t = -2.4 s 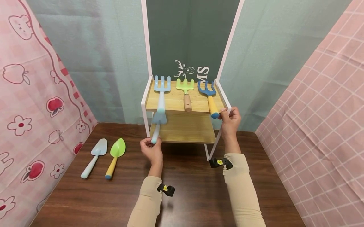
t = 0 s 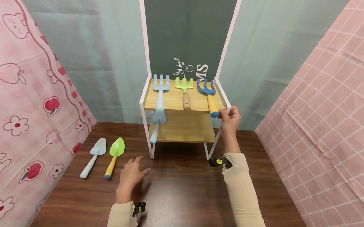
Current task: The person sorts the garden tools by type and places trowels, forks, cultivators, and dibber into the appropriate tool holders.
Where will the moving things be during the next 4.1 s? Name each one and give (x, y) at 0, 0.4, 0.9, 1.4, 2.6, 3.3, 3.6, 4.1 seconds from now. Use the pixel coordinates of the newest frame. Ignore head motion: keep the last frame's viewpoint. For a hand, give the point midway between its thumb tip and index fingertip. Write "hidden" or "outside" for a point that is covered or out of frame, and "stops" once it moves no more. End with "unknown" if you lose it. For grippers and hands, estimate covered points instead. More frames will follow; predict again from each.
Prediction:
left hand: (148, 164) (142, 164) (132, 163) (122, 166) (110, 170) (109, 173) stops

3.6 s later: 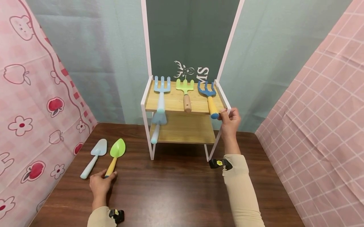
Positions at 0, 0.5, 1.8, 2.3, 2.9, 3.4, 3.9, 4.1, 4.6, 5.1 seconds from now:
green trowel with yellow handle: (115, 158) (115, 158) (112, 155) (116, 158) (114, 157) (116, 162) (122, 162) (125, 162) (132, 161) (136, 160)
left hand: (111, 174) (109, 174) (107, 168) (110, 171) (109, 174) (109, 181) (114, 183) (117, 184) (123, 184) (128, 183)

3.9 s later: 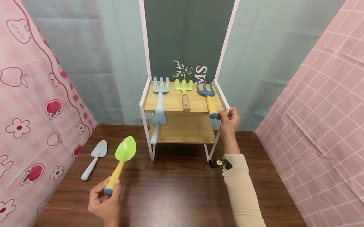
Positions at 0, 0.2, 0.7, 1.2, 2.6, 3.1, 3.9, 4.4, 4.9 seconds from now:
green trowel with yellow handle: (121, 163) (124, 163) (131, 162) (136, 161) (160, 148) (167, 144) (172, 135) (174, 130) (176, 128)
left hand: (113, 184) (116, 185) (123, 185) (128, 184) (153, 165) (162, 159) (171, 147) (174, 141) (178, 136)

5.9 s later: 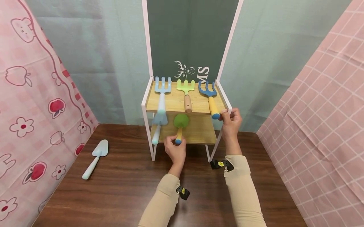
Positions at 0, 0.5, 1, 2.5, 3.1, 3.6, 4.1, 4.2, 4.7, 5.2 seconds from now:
left hand: (184, 138) (185, 139) (186, 140) (183, 150) (180, 156) (172, 159) (165, 162) (163, 162) (150, 165) (141, 167)

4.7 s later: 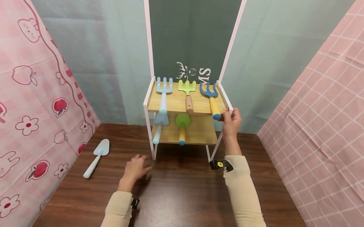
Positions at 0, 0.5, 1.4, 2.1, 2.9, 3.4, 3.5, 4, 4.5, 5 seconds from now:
left hand: (151, 164) (142, 167) (123, 170) (111, 170) (98, 171) (92, 170) (91, 170) (90, 171) (90, 173) (88, 170)

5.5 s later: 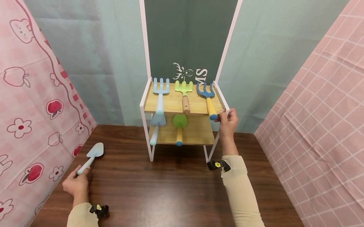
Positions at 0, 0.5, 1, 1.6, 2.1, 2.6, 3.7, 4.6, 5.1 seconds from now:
pale blue rounded trowel: (92, 159) (90, 156) (94, 156) (98, 159) (101, 161) (108, 162) (132, 160) (148, 154) (160, 149)
left hand: (83, 167) (83, 166) (88, 166) (92, 170) (94, 175) (99, 179) (127, 180) (144, 174) (157, 166)

